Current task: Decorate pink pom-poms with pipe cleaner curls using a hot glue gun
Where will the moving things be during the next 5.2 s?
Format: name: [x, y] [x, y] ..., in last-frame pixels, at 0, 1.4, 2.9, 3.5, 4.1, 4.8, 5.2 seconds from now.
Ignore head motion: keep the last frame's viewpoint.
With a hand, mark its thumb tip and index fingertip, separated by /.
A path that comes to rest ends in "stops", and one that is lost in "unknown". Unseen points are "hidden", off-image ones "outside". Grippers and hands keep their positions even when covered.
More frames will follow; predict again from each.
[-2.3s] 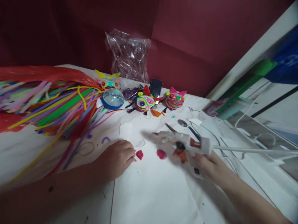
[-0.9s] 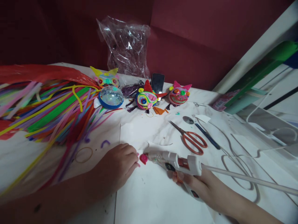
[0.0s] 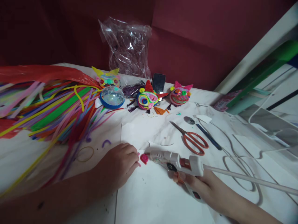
white hot glue gun: [178, 162] [174, 174] [170, 178] [184, 168] [178, 178] stops
left hand: [138, 160]/[138, 166] [134, 161]/[132, 169] stops
right hand: [177, 172]/[177, 183] [176, 187]/[168, 175] [176, 189]/[170, 192] [182, 183]/[172, 182] [183, 192]/[177, 187] [182, 190]/[176, 190] [183, 191]/[177, 190]

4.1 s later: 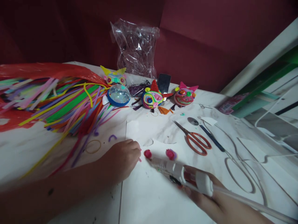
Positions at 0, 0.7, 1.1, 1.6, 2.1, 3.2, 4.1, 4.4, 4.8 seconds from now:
white hot glue gun: [181, 173] [180, 172] [180, 172] [180, 172] [180, 172] [179, 173] hidden hidden [189, 139]
short pink pipe cleaner piece: [140, 159] [140, 159] [140, 159] [140, 159] [140, 159] [140, 159] [140, 159] [143, 156] [146, 153]
left hand: [138, 155]/[136, 163] [138, 155]/[136, 163] [138, 155]/[136, 163] [138, 155]/[137, 162] [139, 155]/[137, 163] [138, 156]/[137, 163] [139, 155]/[137, 163] [140, 152]/[142, 155] [142, 151]/[145, 154]
right hand: [185, 186]/[179, 181] [183, 184]/[178, 184] [185, 185]/[179, 184] [187, 185]/[184, 189] [187, 186]/[182, 188] [185, 185]/[181, 188] unknown

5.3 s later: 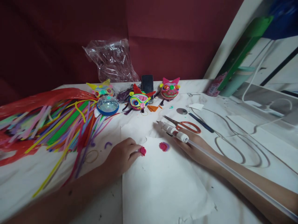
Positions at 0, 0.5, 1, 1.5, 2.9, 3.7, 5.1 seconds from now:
white hot glue gun: [173, 132] [172, 134] [168, 135] [170, 126] stops
left hand: [138, 152]/[142, 149] [139, 152]/[142, 150] [133, 151]/[137, 150] [130, 150]/[135, 153] [135, 151]/[139, 152] [133, 152]/[138, 152] [137, 150]/[136, 149]
right hand: [176, 138]/[174, 138] [182, 141]/[175, 136] [180, 144]/[173, 135] [181, 138]/[172, 132] [150, 153]/[143, 149] [152, 155]/[144, 156] [151, 155]/[146, 154]

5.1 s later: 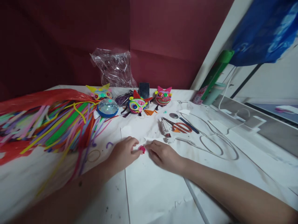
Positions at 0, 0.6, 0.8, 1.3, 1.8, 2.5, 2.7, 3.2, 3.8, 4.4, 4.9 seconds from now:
purple pipe cleaner curl: [109, 143] [109, 143] [109, 143] [108, 144] [131, 143] [149, 156] [149, 159] [148, 163] [146, 159] [147, 155] [147, 154]
left hand: [138, 149]/[137, 148] [104, 138]/[105, 142] [105, 143]/[106, 149] [107, 144]/[108, 147] [128, 144]/[127, 139] [148, 157]/[144, 163] [149, 163]/[146, 163] [148, 166]/[144, 165] [145, 157]/[142, 161] [150, 157]/[144, 159] [149, 158]/[144, 162]
right hand: [151, 152]/[146, 152] [166, 131]/[159, 129] [173, 125]/[166, 122] [181, 130]/[175, 125] [166, 142]/[161, 141] [150, 160]/[159, 169] [150, 163]/[159, 171] [149, 169]/[158, 174] [148, 164]/[156, 171] [151, 165]/[151, 170] [154, 161]/[154, 167]

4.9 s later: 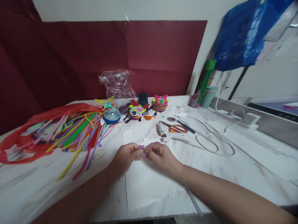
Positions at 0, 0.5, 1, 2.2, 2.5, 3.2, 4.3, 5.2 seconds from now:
white hot glue gun: [162, 130] [162, 130] [162, 131] [158, 144] [158, 145] [160, 142] [157, 148] [160, 149]
purple pipe cleaner curl: [142, 148] [144, 151] [130, 144] [135, 146] stops
left hand: [143, 151]/[140, 155] [144, 151]/[140, 157] [131, 143]/[130, 142] [134, 146]/[134, 149] stops
right hand: [147, 153]/[147, 157] [144, 151]/[145, 155] [175, 137]/[169, 132] [161, 149]/[164, 158] [160, 149]/[164, 158] [161, 147]/[164, 156] [159, 153]/[162, 162] [162, 155]/[163, 161]

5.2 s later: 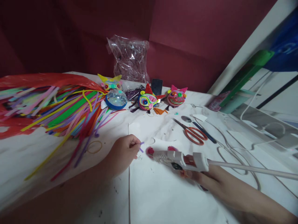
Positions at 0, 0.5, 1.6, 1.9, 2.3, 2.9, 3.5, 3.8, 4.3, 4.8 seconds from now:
white hot glue gun: [182, 161] [181, 162] [181, 162] [183, 162] [226, 127] [185, 133] [189, 131] stops
purple pipe cleaner curl: [141, 146] [141, 146] [141, 146] [141, 146] [142, 146] [144, 149] [143, 150] [145, 150] [145, 151] [146, 148]
left hand: [139, 146]/[140, 148] [139, 147]/[140, 149] [139, 147]/[140, 148] [139, 147]/[140, 149] [140, 146]/[141, 147] [139, 146]/[142, 149] [138, 150]/[144, 147] [139, 150]/[145, 151] [142, 151]/[144, 154] [143, 146]/[147, 146]
right hand: [185, 171]/[180, 176] [185, 172]/[182, 179] [187, 172]/[181, 177] [188, 173]/[187, 181] [213, 141]/[198, 139] [198, 145]/[189, 134] [171, 175]/[164, 171] [172, 176]/[164, 171] stops

